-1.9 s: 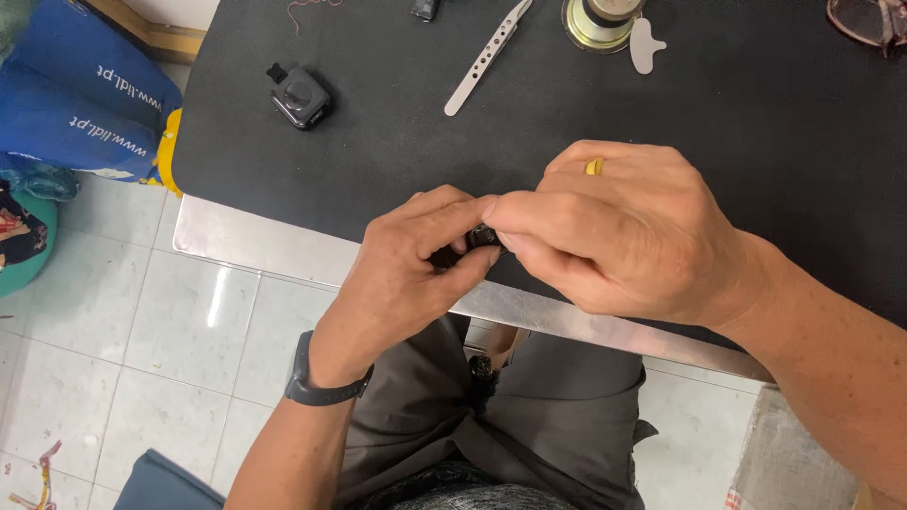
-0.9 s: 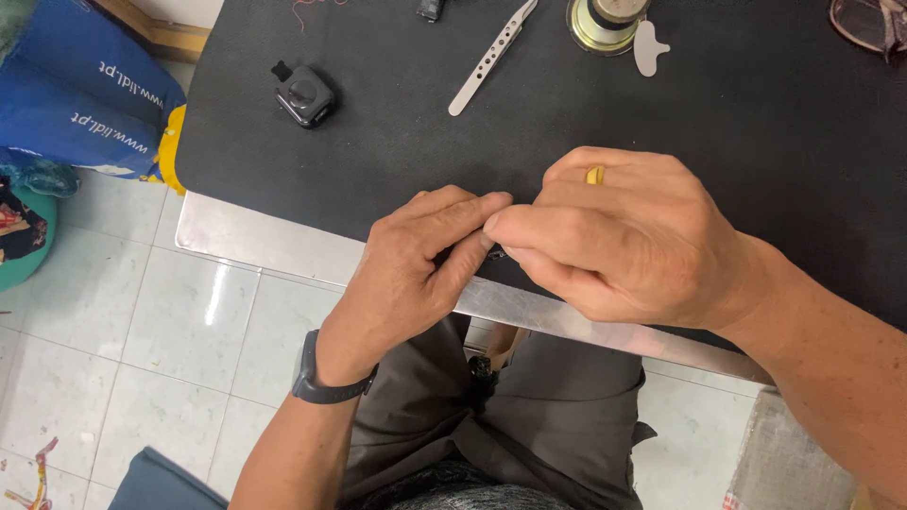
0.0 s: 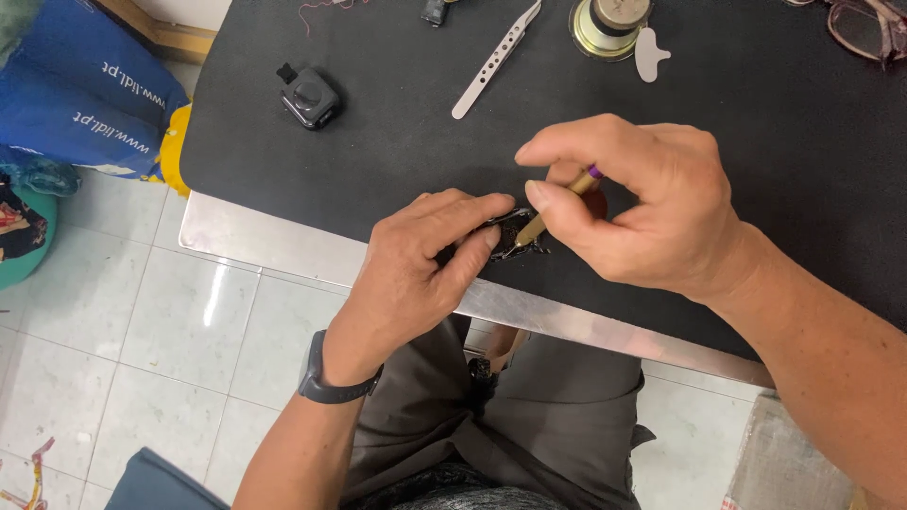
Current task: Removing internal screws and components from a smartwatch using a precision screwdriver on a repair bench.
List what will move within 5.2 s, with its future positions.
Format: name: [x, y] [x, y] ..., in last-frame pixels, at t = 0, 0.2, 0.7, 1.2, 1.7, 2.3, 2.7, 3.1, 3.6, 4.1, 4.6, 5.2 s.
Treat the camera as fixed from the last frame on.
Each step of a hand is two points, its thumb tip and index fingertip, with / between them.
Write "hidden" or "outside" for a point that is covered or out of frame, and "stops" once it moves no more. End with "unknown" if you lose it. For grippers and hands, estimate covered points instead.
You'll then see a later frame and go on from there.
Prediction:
gold precision screwdriver with purple band: [556, 208] [557, 204] [555, 203] [555, 195] [552, 199] [589, 247] [603, 265] [595, 259] stops
left hand: [493, 233]/[509, 201] [493, 231]/[511, 203] [494, 232]/[513, 203] [498, 231]/[512, 205] [494, 230]/[514, 211] [483, 231]/[497, 209] [482, 234]/[497, 213] stops
right hand: [533, 174]/[532, 158] [536, 170]/[532, 153] [534, 167]/[530, 148] [537, 164]/[530, 136] [539, 176]/[528, 142] [592, 211]/[613, 195] [626, 238]/[655, 215] [619, 234]/[647, 206] [611, 232]/[637, 197] [615, 233]/[640, 198] stops

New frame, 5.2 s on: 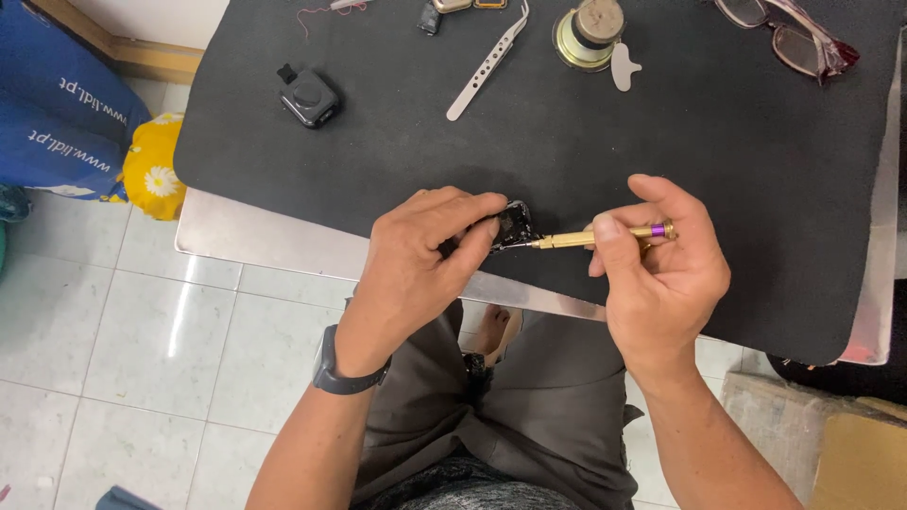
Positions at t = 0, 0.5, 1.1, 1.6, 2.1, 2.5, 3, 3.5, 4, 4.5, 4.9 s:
gold precision screwdriver with purple band: [588, 238] [586, 239] [588, 242] [587, 241] [587, 241] [587, 241] [590, 245] [586, 244] [585, 244] [585, 252] [576, 258]
left hand: [491, 221]/[506, 205] [493, 234]/[505, 200] [495, 247]/[506, 200] [495, 247]/[506, 199] [496, 247]/[506, 197] [496, 247]/[506, 197] [495, 245]/[506, 199] [494, 244]/[506, 196] [492, 236]/[503, 197] stops
right hand: [605, 219]/[631, 184] [605, 220]/[630, 187] [602, 225]/[630, 191] [602, 224]/[629, 193] [601, 225]/[628, 193] [601, 224]/[631, 193] [605, 227]/[634, 195] [601, 226]/[629, 196] [603, 225]/[629, 198] [601, 236]/[626, 209] [595, 238]/[613, 217]

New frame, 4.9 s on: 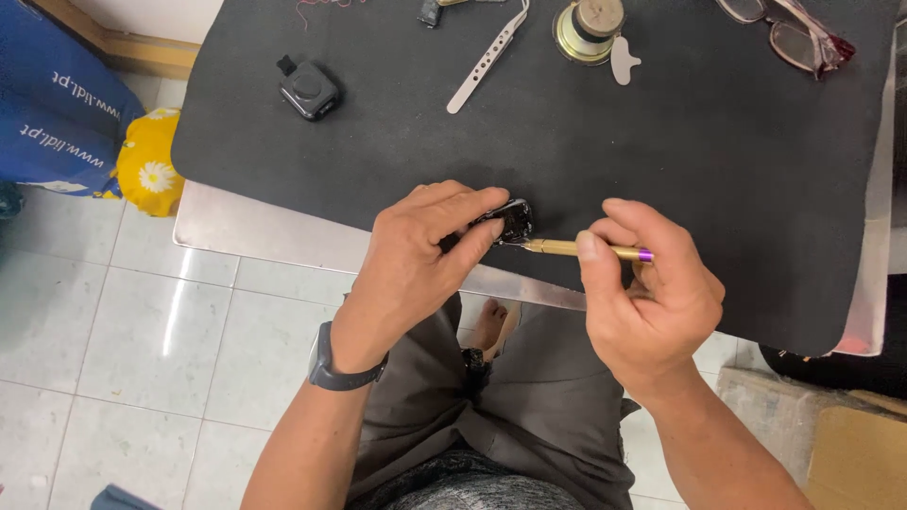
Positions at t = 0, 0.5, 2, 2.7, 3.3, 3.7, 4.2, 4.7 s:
opened black smartwatch with exposed internals: [507, 222] [506, 224] [477, 227] hidden hidden hidden hidden hidden
left hand: [499, 224]/[506, 195] [498, 226]/[506, 197] [485, 222]/[497, 229] [482, 224]/[441, 259] [486, 227]/[463, 253] [482, 225]/[501, 223] [485, 225]/[464, 253] [480, 223]/[457, 256]
right hand: [597, 229]/[615, 208] [575, 217]/[581, 193] [496, 206]/[483, 212] [481, 212]/[450, 215] [472, 218]/[426, 205] [482, 215]/[475, 225] [480, 222]/[452, 227] [490, 228]/[438, 226]

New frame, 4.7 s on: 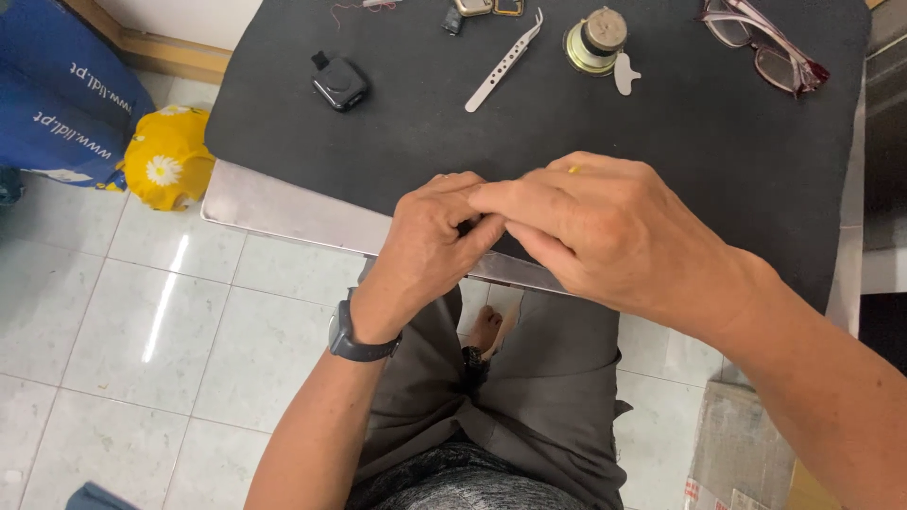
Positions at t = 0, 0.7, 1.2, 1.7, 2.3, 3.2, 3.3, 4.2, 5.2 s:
left hand: [502, 207]/[480, 236] [505, 211]/[521, 205] [500, 208]/[498, 228] [495, 210]/[516, 213] [507, 209]/[516, 214] [511, 208]/[509, 219] [504, 211]/[519, 209] [499, 210]/[525, 190] [492, 210]/[506, 221]
right hand: [517, 205]/[474, 197] [505, 202]/[491, 181] [505, 191]/[487, 176] [508, 190]/[492, 181] [511, 194]/[481, 179] [520, 212]/[486, 202] [524, 191]/[512, 201] [517, 190]/[505, 191] [499, 199]/[492, 194]

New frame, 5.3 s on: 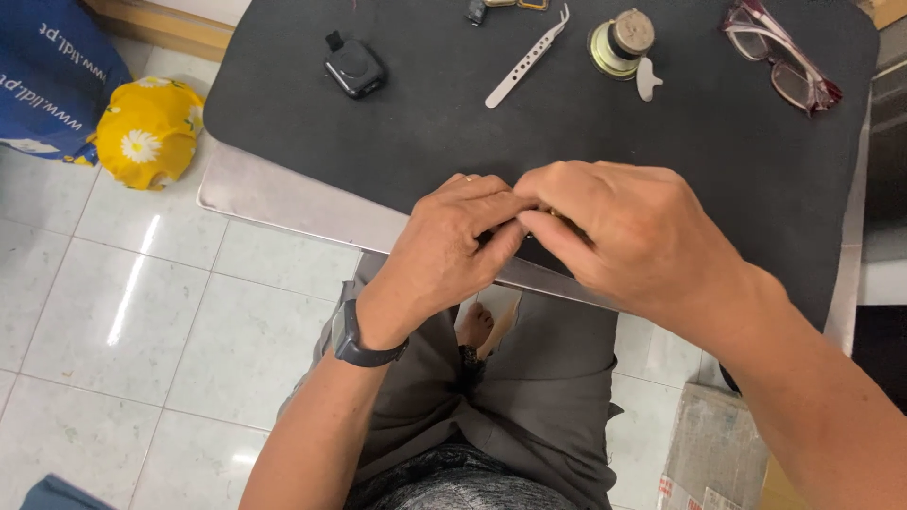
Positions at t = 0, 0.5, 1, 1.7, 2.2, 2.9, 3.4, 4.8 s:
gold precision screwdriver with purple band: hidden hidden hidden hidden [553, 214] hidden hidden [572, 210]
left hand: [517, 217]/[548, 203] [521, 217]/[524, 237] [515, 215]/[552, 197] [520, 213]/[551, 200] [519, 215]/[557, 198] [521, 213]/[546, 203] [522, 215]/[519, 237] [525, 216]/[543, 192]
right hand: [528, 205]/[531, 198] [542, 220]/[491, 201] [533, 203]/[528, 194] [534, 198]/[533, 194] [554, 213]/[514, 174] [554, 194]/[528, 196] [559, 207]/[524, 197] [557, 212]/[548, 176]

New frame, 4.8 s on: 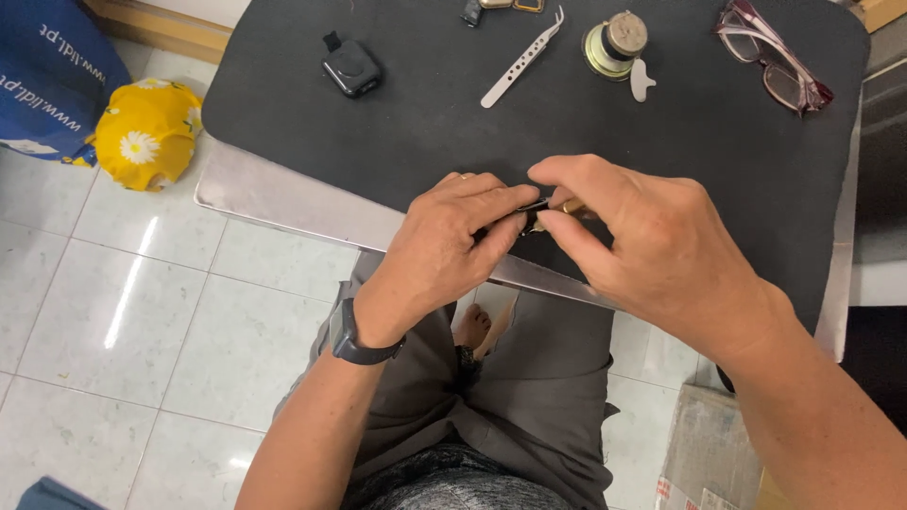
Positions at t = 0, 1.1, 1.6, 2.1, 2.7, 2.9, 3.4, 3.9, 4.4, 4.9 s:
gold precision screwdriver with purple band: [565, 208] hidden [714, 476] [676, 317] [639, 159] [603, 140] [600, 146] [603, 151] [624, 137] [715, 56]
opened black smartwatch with exposed internals: [527, 218] [527, 217] [540, 214] [551, 211] [514, 195] [510, 194] [522, 196] stops
left hand: [520, 214]/[537, 191] [520, 215]/[543, 197] [526, 215]/[539, 189] [531, 209]/[549, 191] [494, 188]/[507, 170] [524, 221]/[494, 161] [525, 215]/[522, 178] [517, 218]/[528, 174] [516, 223]/[523, 169] [528, 222]/[515, 172]
right hand: [551, 210]/[541, 175] [543, 199]/[533, 191] [622, 460]/[640, 497] [429, 264]/[384, 352] [633, 136]/[638, 74] [593, 117]/[600, 61] [591, 124]/[604, 79] [591, 130]/[602, 85] [616, 110]/[633, 62] [731, 20]/outside

